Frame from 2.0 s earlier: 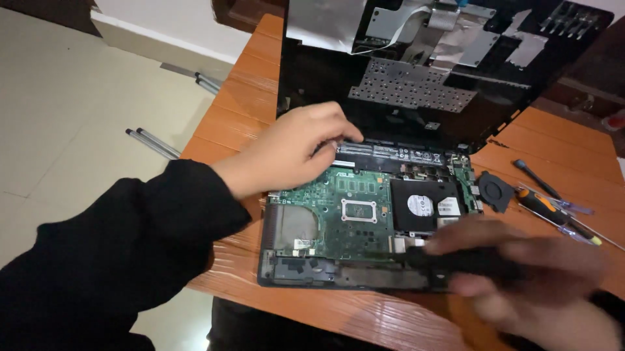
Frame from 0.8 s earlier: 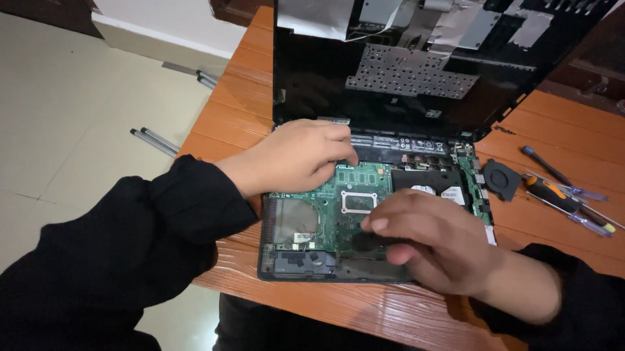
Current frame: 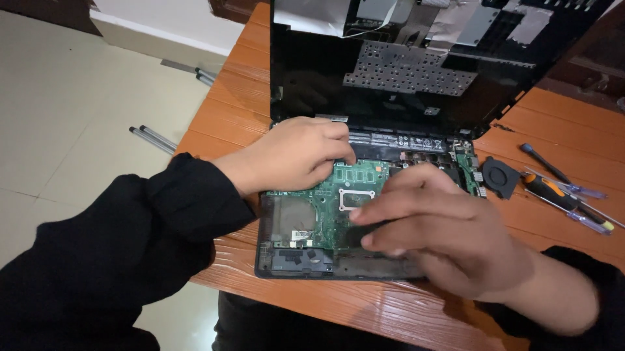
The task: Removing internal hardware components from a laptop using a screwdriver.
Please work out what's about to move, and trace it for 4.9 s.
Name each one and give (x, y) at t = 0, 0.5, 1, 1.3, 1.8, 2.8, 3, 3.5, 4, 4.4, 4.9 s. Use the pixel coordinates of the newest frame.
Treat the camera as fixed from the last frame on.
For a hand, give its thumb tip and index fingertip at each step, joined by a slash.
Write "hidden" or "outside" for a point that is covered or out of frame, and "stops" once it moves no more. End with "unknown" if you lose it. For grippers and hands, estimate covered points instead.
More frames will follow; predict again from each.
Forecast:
black-handled screwdriver: (361, 235) (366, 235) (370, 231) (358, 241) (362, 236) (368, 236) (373, 244) (378, 234) (360, 239) (368, 253) (365, 252)
right hand: (395, 237)/(365, 241) (394, 242)/(381, 226) (395, 240)/(391, 233) (406, 241)/(373, 239) (410, 238)/(378, 240) (408, 279)/(416, 232) (441, 279)/(441, 225) (411, 239)/(400, 221) (409, 235)/(373, 243) (381, 292)/(407, 280) (401, 277)/(394, 277)

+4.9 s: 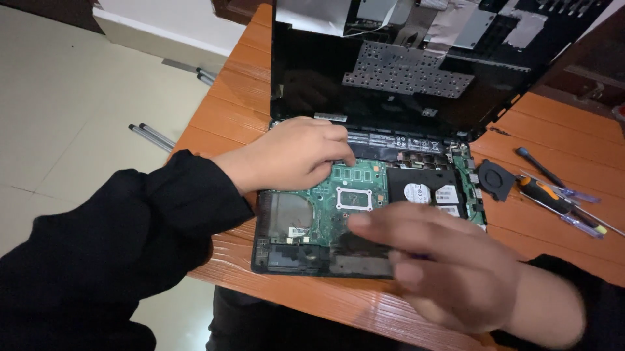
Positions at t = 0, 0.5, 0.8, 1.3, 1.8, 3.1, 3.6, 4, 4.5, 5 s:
black-handled screwdriver: (363, 245) (354, 244) (354, 241) (367, 233) (365, 242) (366, 240) (380, 240) (358, 241) (368, 234) (371, 234)
right hand: (397, 271)/(390, 267) (381, 293)/(370, 264) (393, 262)/(375, 254) (382, 250)/(387, 230) (390, 251)/(349, 235) (417, 260)/(386, 249) (397, 248)/(371, 226) (396, 240)/(357, 249) (377, 248)/(386, 234) (373, 244)/(368, 217)

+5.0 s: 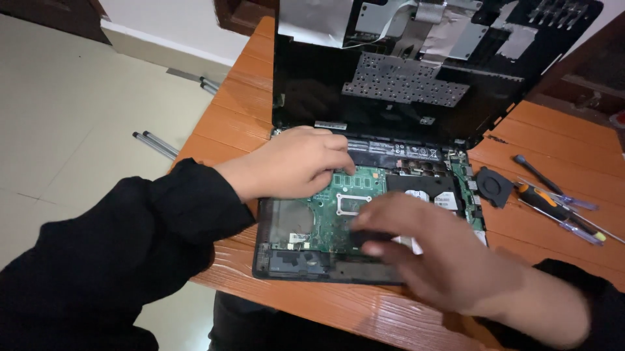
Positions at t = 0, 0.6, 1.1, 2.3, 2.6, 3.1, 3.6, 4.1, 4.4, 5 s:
black-handled screwdriver: (369, 238) (396, 201) (410, 191) stops
flat silver ribbon cable: hidden (411, 244) (411, 244) (411, 244) (411, 244) (411, 244) (411, 244) (411, 244) (409, 241) (436, 229)
left hand: (326, 168)/(350, 173) (330, 249)/(339, 243) (331, 250)/(332, 249) (368, 196)/(367, 203) (367, 201)/(369, 207) (377, 207)/(402, 196) (368, 185)/(390, 178) (368, 199)/(390, 198) (370, 202)/(389, 205) (360, 218)/(376, 217)
right hand: (371, 248)/(366, 221) (404, 221)/(391, 179) (400, 220)/(389, 184) (386, 216)/(373, 195) (397, 216)/(384, 197) (442, 191)/(424, 185) (434, 219)/(419, 217) (429, 276)/(404, 243) (410, 256)/(403, 233) (436, 248)/(421, 233)

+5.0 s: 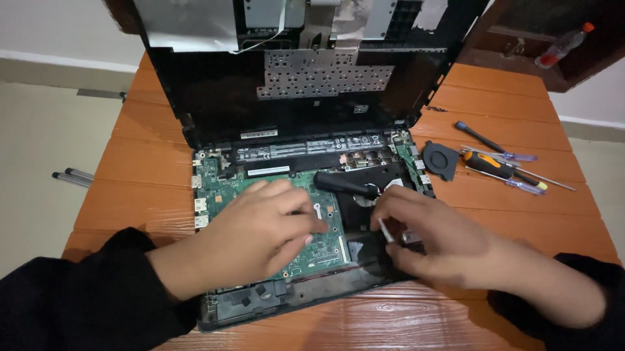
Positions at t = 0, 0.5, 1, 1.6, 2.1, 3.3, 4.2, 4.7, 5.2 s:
black-handled screwdriver: (357, 189) (357, 189) (357, 189) (357, 189) (357, 189) (357, 189) (357, 189) (355, 181) (386, 142)
flat silver ribbon cable: (387, 231) (392, 225) (385, 238) (376, 239) stops
tiny screw: hidden hidden hidden (364, 262) (464, 83) (432, 103) hidden hidden hidden
left hand: (308, 237)/(324, 231) (309, 239)/(318, 236) (330, 249)/(322, 249) (361, 271)/(354, 266) (357, 286)/(382, 260) (364, 299)/(385, 279) (370, 291)/(389, 279) (307, 175)/(325, 177) (280, 136)/(301, 124)
right hand: (392, 249)/(374, 236) (400, 240)/(379, 230) (358, 269)/(351, 237) (383, 277)/(367, 257) (473, 86)/(467, 89) (454, 103)/(435, 102) (462, 110)/(445, 102) (365, 201)/(358, 165) (383, 164)/(375, 128)

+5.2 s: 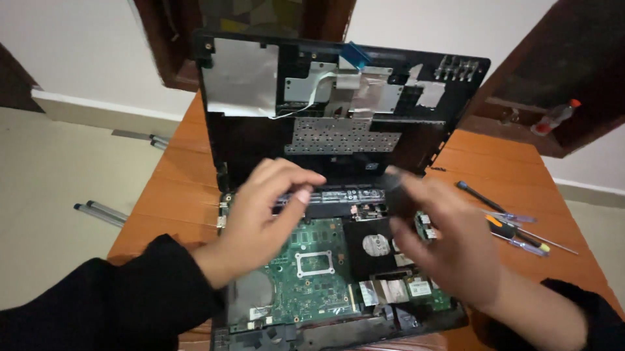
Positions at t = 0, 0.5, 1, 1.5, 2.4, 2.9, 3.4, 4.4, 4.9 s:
black-handled screwdriver: (395, 200) (389, 179) (391, 184) (472, 179) (458, 169) (461, 166) (449, 165) (457, 162) (461, 160)
left hand: (305, 190)/(323, 181) (317, 204)/(333, 204) (319, 208)/(333, 215) (360, 242)/(372, 229) (394, 292)/(408, 254) (393, 290)/(409, 252) (435, 202)/(453, 190) (481, 164)/(459, 151) (457, 153)/(479, 146)
right hand: (393, 219)/(387, 188) (381, 187)/(387, 174) (386, 190)/(389, 177) (464, 184)/(479, 174) (455, 176)/(456, 165) (455, 174)/(456, 164) (447, 173)/(438, 158) (441, 175)/(456, 175) (456, 164)/(447, 151)

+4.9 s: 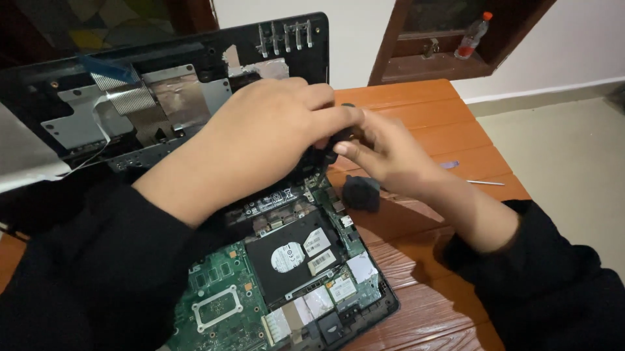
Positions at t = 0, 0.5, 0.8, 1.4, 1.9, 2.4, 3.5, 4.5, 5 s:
black-handled screwdriver: (337, 141) (328, 152) (334, 160) (327, 161) (322, 161) hidden (329, 163) (253, 206) (248, 209)
black laptop keyboard cover: (166, 133) (166, 133) (166, 133) (166, 133) (166, 133) (166, 133) (194, 132) (242, 120) (190, 128)
left hand: (326, 136)/(348, 121) (330, 144)/(341, 130) (318, 152)/(333, 144) (317, 156)/(329, 144) (327, 138)/(309, 137) (357, 159)/(321, 145) (328, 189)/(255, 134) (220, 171)/(211, 160) (235, 172)/(226, 156)
right hand: (335, 146)/(324, 133) (320, 157)/(330, 141) (318, 167)/(334, 159) (319, 168)/(333, 159) (319, 165)/(314, 167) (317, 176)/(332, 175) (309, 178)/(322, 171) (242, 220)/(238, 209) (241, 220)/(230, 214)

